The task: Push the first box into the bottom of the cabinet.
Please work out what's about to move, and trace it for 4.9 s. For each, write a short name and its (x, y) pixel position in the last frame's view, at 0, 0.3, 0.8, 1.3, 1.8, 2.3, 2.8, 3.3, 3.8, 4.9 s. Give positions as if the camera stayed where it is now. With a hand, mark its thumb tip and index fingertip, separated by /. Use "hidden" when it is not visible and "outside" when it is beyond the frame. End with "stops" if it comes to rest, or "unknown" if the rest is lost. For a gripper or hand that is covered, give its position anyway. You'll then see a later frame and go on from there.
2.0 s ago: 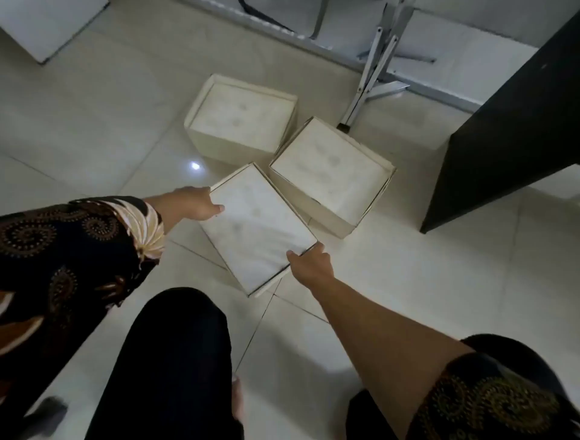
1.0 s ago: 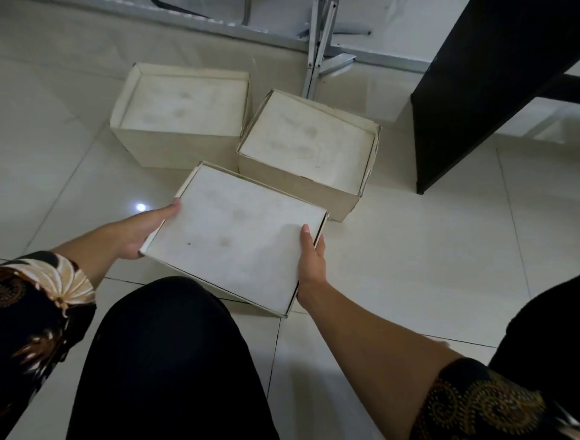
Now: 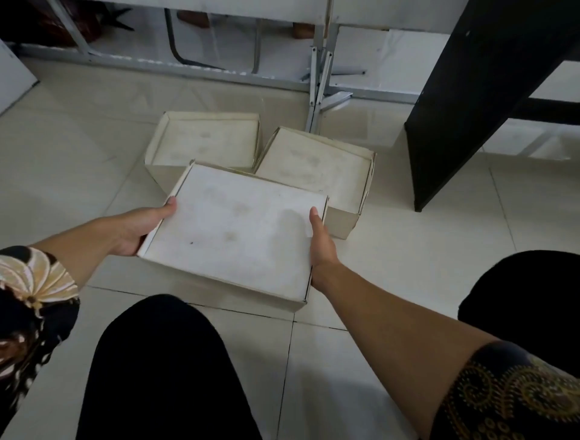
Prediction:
white cardboard box with flush top: (236, 236) (234, 198) (298, 142) (483, 177) outside (563, 237) (539, 222) (549, 215) (548, 216) (557, 224)
left hand: (176, 199)/(187, 225) (169, 152)/(182, 177) (217, 97)/(231, 128) (398, 113)/(402, 146) (521, 187)/(528, 216) (494, 207)/(491, 223) (484, 202)/(460, 206) (546, 230)/(537, 196) (540, 234)/(538, 209) (537, 276)/(552, 233)
right hand: (308, 203)/(311, 221) (321, 155)/(313, 183) (405, 88)/(373, 130) outside/(566, 168) outside outside (569, 198)/outside (562, 183)/outside (560, 191)/(576, 193) (567, 233)/(570, 260)

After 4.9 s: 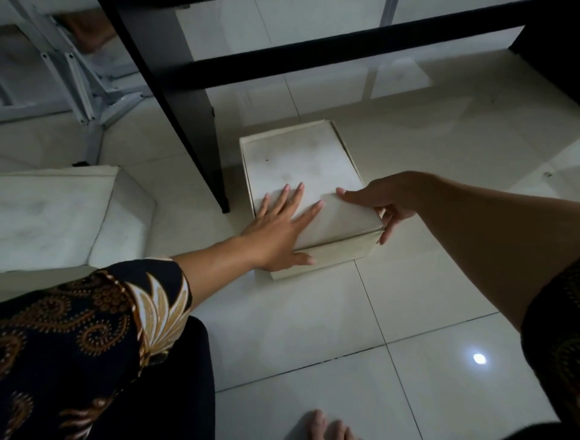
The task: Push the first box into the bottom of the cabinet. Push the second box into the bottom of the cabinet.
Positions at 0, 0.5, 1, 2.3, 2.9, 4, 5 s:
white cardboard box with flush top: (306, 192) (277, 163) (262, 138) stops
white cardboard box with worn edges: (68, 222) (68, 222) (68, 222) (68, 222) (59, 230) (102, 232) (58, 217)
left hand: (316, 260)/(320, 200) (271, 211)/(281, 163) (255, 182)/(264, 140) (82, 231)/(80, 178) outside outside outside
right hand: (335, 194)/(358, 221) (303, 157)/(322, 182) (294, 140)/(308, 143) (124, 207)/(148, 180) (28, 223)/(74, 189) (134, 220)/(137, 194) (93, 178)/(93, 194)

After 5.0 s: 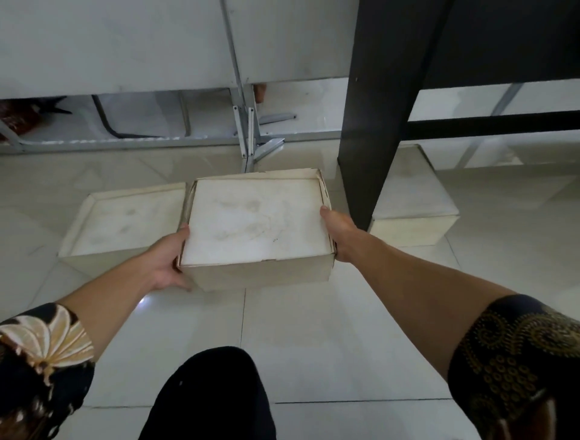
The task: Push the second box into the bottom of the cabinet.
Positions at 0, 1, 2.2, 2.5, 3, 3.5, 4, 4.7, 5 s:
white cardboard box with worn edges: (256, 229) (356, 240) (548, 268) (526, 256) (527, 240) (544, 242) (538, 237) (523, 217) (514, 211)
left hand: (190, 219)/(205, 235) (276, 234)/(300, 240) (517, 246)/(495, 252) (502, 236)/(480, 243) (510, 210)/(478, 220) outside/(562, 231) (564, 262)/(552, 229) (576, 288)/(566, 248) (539, 261)/(550, 239)
right hand: (325, 210)/(318, 220) (474, 204)/(466, 226) outside outside outside outside (570, 216)/outside (564, 230)/outside (560, 222)/outside

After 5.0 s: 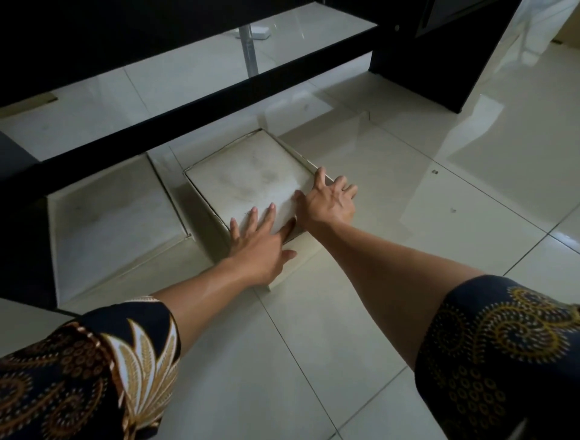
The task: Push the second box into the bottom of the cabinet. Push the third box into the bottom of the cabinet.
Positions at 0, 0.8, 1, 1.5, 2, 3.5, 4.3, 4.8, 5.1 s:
white cardboard box with worn edges: (256, 195) (214, 177) stops
left hand: (294, 247)/(297, 213) (231, 222)/(232, 195) (229, 223)/(229, 195) (228, 230)/(219, 197) (181, 282)/(162, 223) unknown
right hand: (300, 187)/(324, 170) (246, 173)/(270, 158) (241, 174)/(269, 153) (243, 186)/(273, 158) (228, 229)/(236, 175) unknown

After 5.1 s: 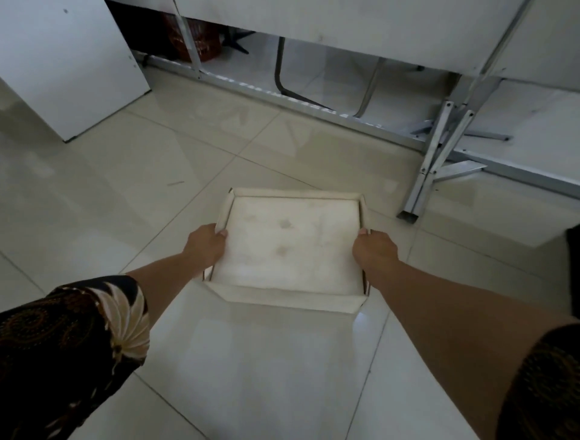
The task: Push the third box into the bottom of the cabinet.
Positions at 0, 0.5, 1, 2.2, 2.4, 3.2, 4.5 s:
white cardboard box with raised rim: (288, 249) (342, 281) outside hidden hidden outside outside
left hand: (223, 229)/(219, 229) (237, 246)/(237, 245) (387, 295)/(366, 295) unknown
right hand: (366, 228)/(369, 239) (478, 248)/(478, 257) outside unknown

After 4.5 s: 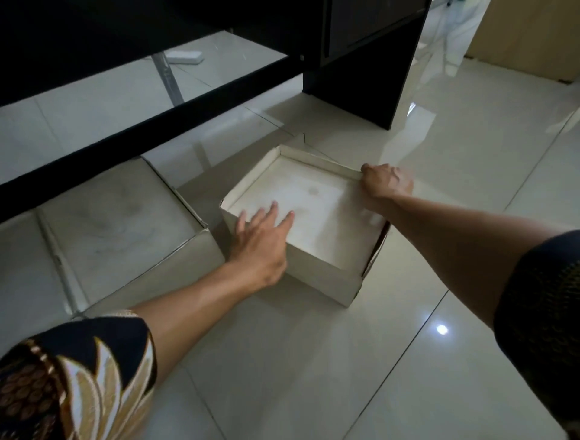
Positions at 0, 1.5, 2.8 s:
white cardboard box with raised rim: (308, 218) (212, 173) (220, 176)
left hand: (269, 242)/(291, 201) (206, 223)/(218, 209) (194, 260)/(188, 222)
right hand: (379, 175)/(370, 175) (268, 180)/(269, 171) (200, 220)/(234, 198)

